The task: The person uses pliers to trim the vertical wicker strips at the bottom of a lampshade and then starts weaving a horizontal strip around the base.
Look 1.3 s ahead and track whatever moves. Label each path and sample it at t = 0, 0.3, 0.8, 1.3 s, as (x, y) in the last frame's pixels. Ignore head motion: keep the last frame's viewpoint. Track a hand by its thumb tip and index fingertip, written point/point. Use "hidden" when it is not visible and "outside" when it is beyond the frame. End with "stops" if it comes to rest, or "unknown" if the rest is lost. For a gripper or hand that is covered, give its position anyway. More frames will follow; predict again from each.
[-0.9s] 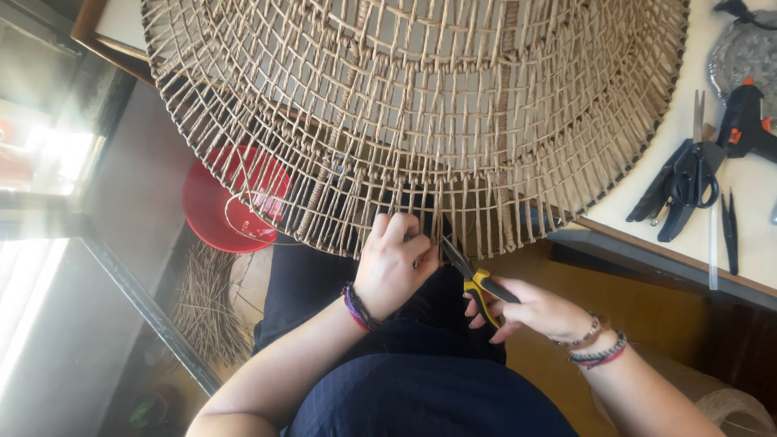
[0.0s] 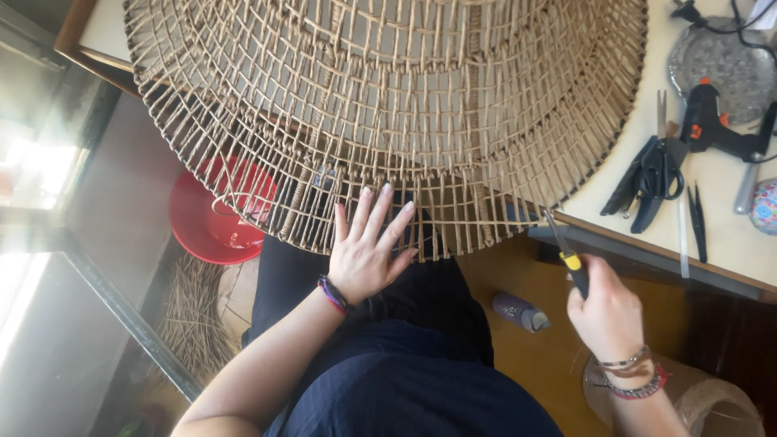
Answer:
yellow and black pliers: (571, 259) (576, 256) (597, 186) (581, 170)
woven wicker lampshade: (386, 107) (388, 105) (355, 80) (358, 83)
left hand: (417, 250)/(413, 205) (329, 262)/(343, 272) (279, 225)/(299, 216) (227, 200)/(241, 204)
right hand: (582, 281)/(582, 263) (577, 289)/(570, 261) (573, 207)/(611, 186) (560, 196)/(599, 173)

